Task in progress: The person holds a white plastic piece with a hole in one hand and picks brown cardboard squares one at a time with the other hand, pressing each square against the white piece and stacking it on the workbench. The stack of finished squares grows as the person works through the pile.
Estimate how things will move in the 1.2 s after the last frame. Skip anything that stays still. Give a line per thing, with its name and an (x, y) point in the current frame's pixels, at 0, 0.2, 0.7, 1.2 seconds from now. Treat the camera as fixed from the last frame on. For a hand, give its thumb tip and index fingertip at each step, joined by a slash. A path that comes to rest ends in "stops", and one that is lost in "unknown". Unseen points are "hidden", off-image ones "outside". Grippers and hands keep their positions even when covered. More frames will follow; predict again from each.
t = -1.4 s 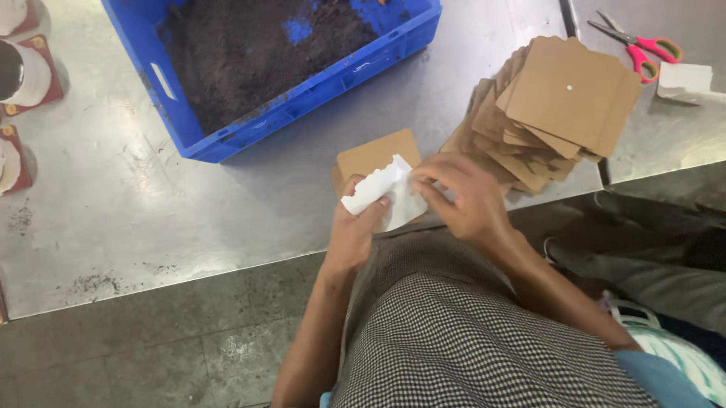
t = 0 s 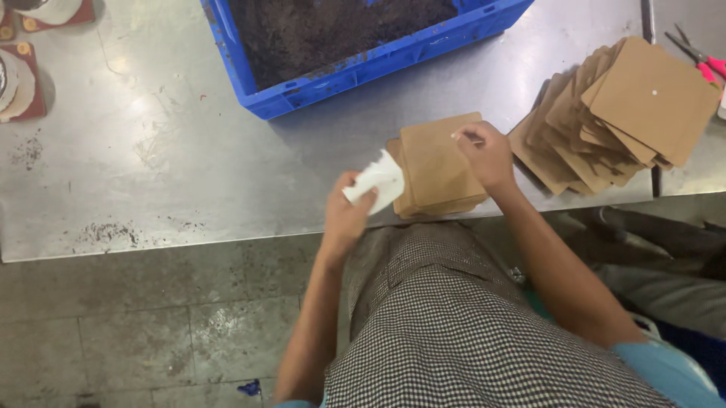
white plastic sheet with hole: (378, 184) (344, 160) (336, 165) (336, 165)
tiny white sticker dot: (455, 136) (451, 143) (443, 158) (436, 172)
left hand: (375, 187)/(371, 181) (346, 155)/(340, 148) (328, 189)/(305, 173) (374, 185)/(365, 166)
right hand: (454, 132)/(455, 130) (446, 147)/(447, 142) (448, 174)/(443, 152) (450, 220)/(431, 200)

